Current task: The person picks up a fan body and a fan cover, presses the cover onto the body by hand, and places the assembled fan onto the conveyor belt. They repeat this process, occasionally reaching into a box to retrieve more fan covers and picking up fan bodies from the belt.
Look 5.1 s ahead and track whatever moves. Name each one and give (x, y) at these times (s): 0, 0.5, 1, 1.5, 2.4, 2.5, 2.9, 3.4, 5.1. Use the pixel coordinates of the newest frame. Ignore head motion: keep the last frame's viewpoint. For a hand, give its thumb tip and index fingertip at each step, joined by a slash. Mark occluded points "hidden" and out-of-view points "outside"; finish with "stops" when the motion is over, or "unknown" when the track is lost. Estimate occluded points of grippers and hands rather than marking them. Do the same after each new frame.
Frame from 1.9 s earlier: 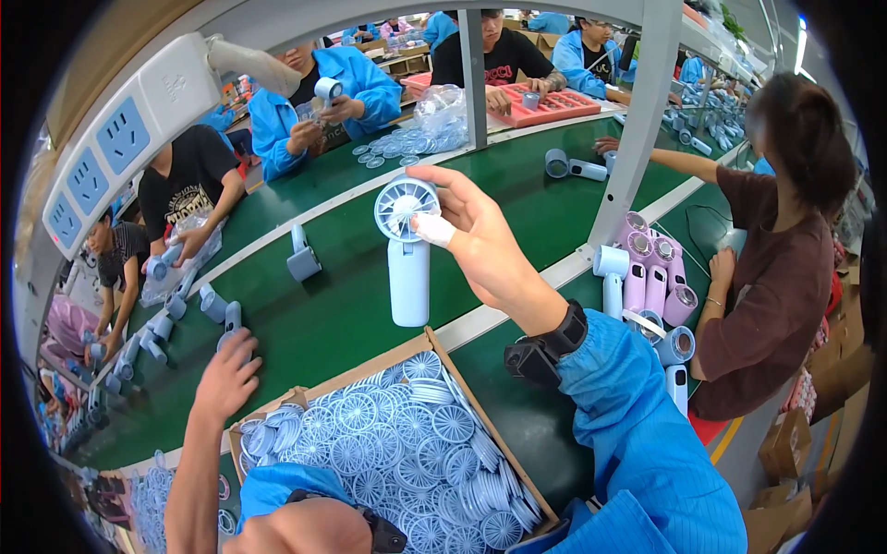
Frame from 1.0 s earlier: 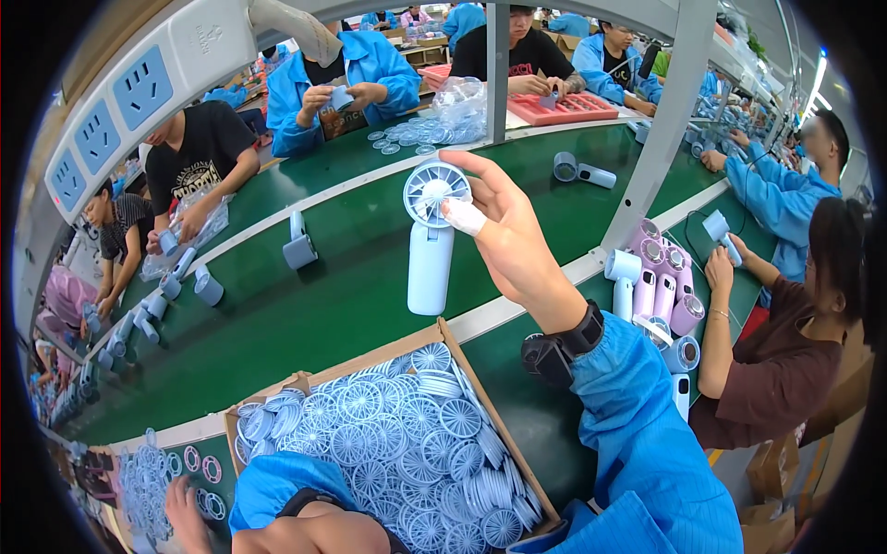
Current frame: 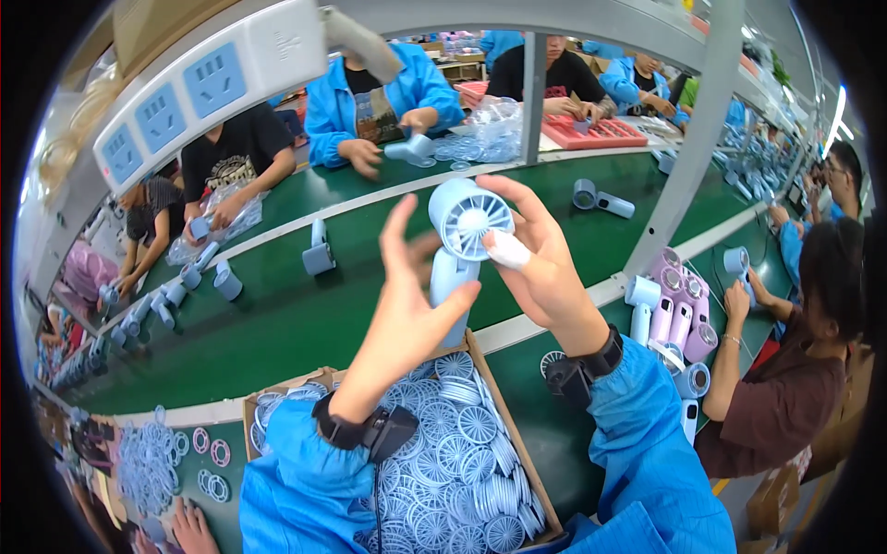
light blue handheld fan body: (457, 256) (424, 260) (379, 265) (378, 272) (424, 272) (425, 271) (427, 274) (430, 277) (452, 319)
round blue spoked fan cover: (478, 226) (457, 240) (452, 250) (453, 247) (445, 249) (447, 248) (446, 250) (444, 248) hidden
left hand: (467, 281)/(406, 196) (441, 267)/(412, 195) (429, 260)/(326, 198) (442, 271)/(325, 216) (447, 282)/(409, 208) (446, 282)/(409, 206) (447, 284)/(413, 206) (448, 283)/(416, 208) (421, 312)/(419, 299)
right hand: (480, 241)/(473, 185) (460, 249)/(466, 210) (459, 261)/(463, 223) (442, 279)/(459, 231) (447, 285)/(442, 239) (447, 285)/(441, 241) (446, 285)/(440, 244) (447, 285)/(438, 252) (538, 226)/(539, 212)

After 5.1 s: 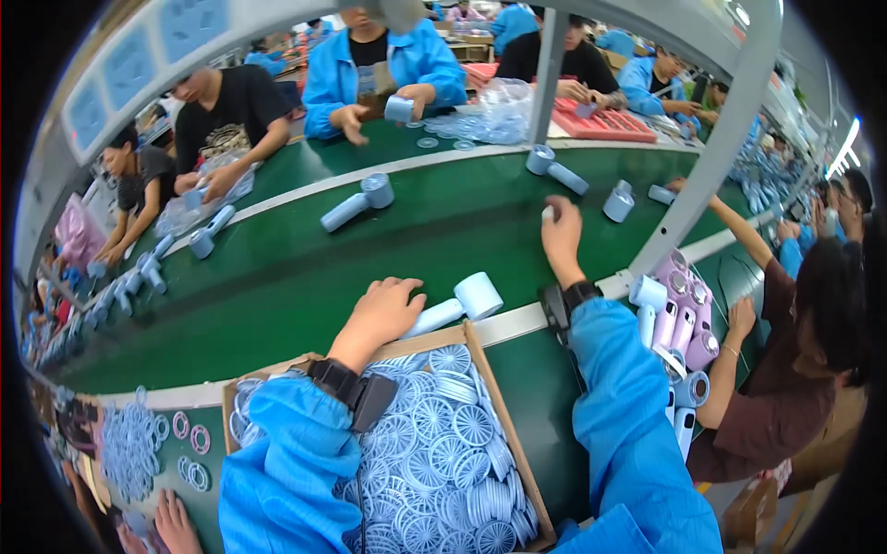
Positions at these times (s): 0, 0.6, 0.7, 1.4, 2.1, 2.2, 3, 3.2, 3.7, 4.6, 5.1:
light blue handheld fan body: (619, 202) (604, 206) (610, 210) (370, 239) (366, 250) (358, 236) (368, 282) (374, 279) (430, 261) (447, 254) (446, 255)
round blue spoked fan cover: hidden hidden hidden hidden (405, 361) (425, 316) (508, 245) (506, 276) (494, 229) stops
left hand: (422, 295)/(420, 281) (417, 291)/(418, 283) (435, 286)/(434, 276) (400, 223)/(360, 200) (398, 227)/(349, 198) (395, 210)/(346, 177) (476, 265)/(359, 139) (476, 266)/(372, 129) (482, 253)/(422, 155) (481, 273)/(450, 169) (483, 275)/(448, 172)
right hand: (550, 216)/(552, 201) (601, 195)/(621, 195) (610, 199)/(623, 201) (449, 389)/(415, 370) (428, 365)/(416, 355) (438, 338)/(433, 312) (520, 252)/(498, 225) (567, 277)/(492, 251) (481, 282)/(491, 212) (484, 264)/(484, 217) (478, 265)/(480, 219)

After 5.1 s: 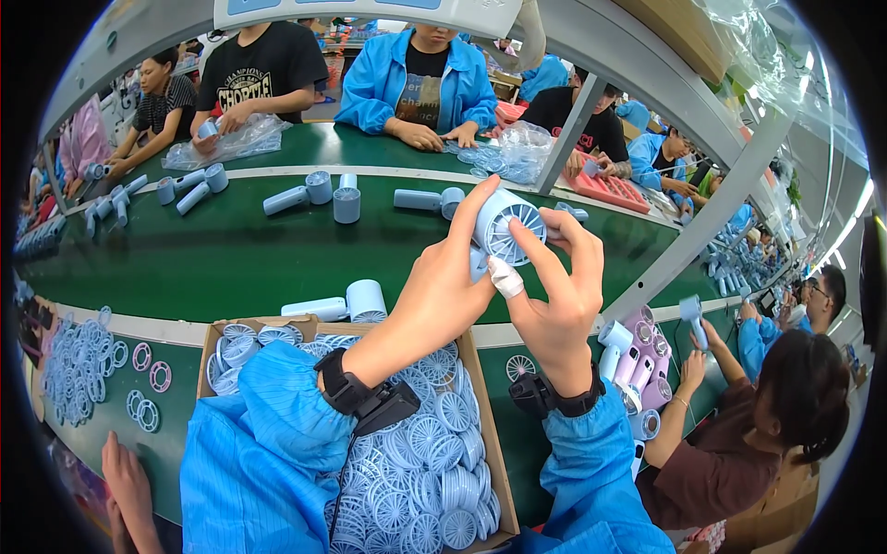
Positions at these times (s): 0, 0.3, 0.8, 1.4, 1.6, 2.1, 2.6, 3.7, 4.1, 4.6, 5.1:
light blue handheld fan body: (488, 242) (491, 245) (492, 259) (457, 261) (452, 245) (484, 260) (478, 259) (464, 258) (458, 259) (458, 256) (435, 258)
round blue spoked fan cover: (516, 233) (517, 232) (504, 228) (464, 226) (429, 213) (476, 236) (469, 235) (450, 232) (442, 231) (435, 231) (402, 231)
left hand: (493, 275)/(489, 182) (503, 273)/(494, 185) (492, 238)/(489, 194) (462, 244)/(460, 212) (455, 251)/(449, 211) unknown
right hand: (497, 263)/(515, 224) (497, 258)/(516, 223) (503, 243)/(507, 196) (469, 241)/(456, 235) (449, 249)/(435, 244) (474, 270)/(478, 263) (466, 271)/(470, 260) (459, 272)/(456, 260) (456, 273)/(452, 261) (459, 270)/(452, 260) (538, 254)/(536, 253)

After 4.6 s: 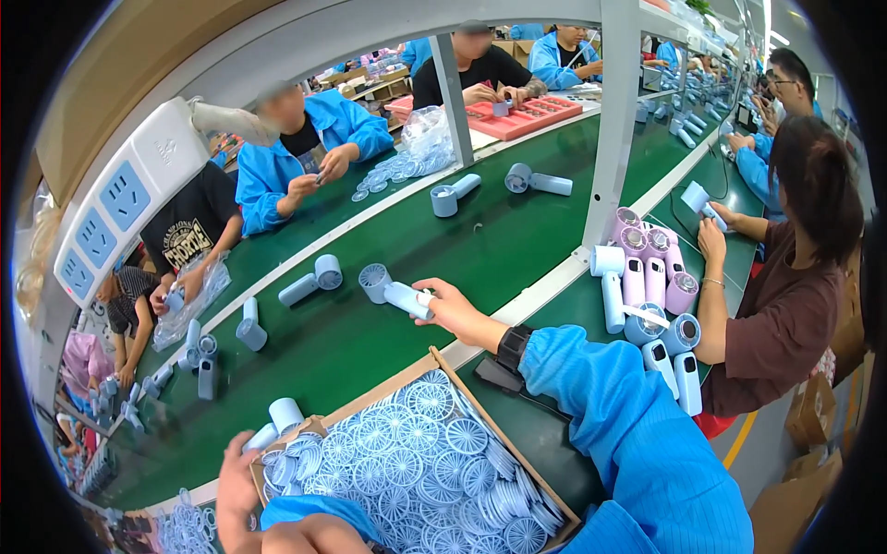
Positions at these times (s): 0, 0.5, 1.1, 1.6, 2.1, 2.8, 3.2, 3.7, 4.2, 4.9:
light blue handheld fan body: (395, 292) (376, 308) stops
round blue spoked fan cover: (373, 277) (345, 297) stops
light blue handheld fan body: (538, 181) (538, 181) (510, 186) (493, 215) (415, 207) (404, 297) (418, 285) (415, 287) (416, 287) (429, 274)
right hand: (418, 295)/(410, 288) (489, 226)/(488, 225) (533, 198)/(548, 177) (515, 224)/(528, 214) (484, 186)/(474, 188) (425, 293)/(409, 257) (414, 313)/(404, 254) (402, 331)/(388, 261) (405, 333)/(389, 261) (402, 323)/(396, 254)

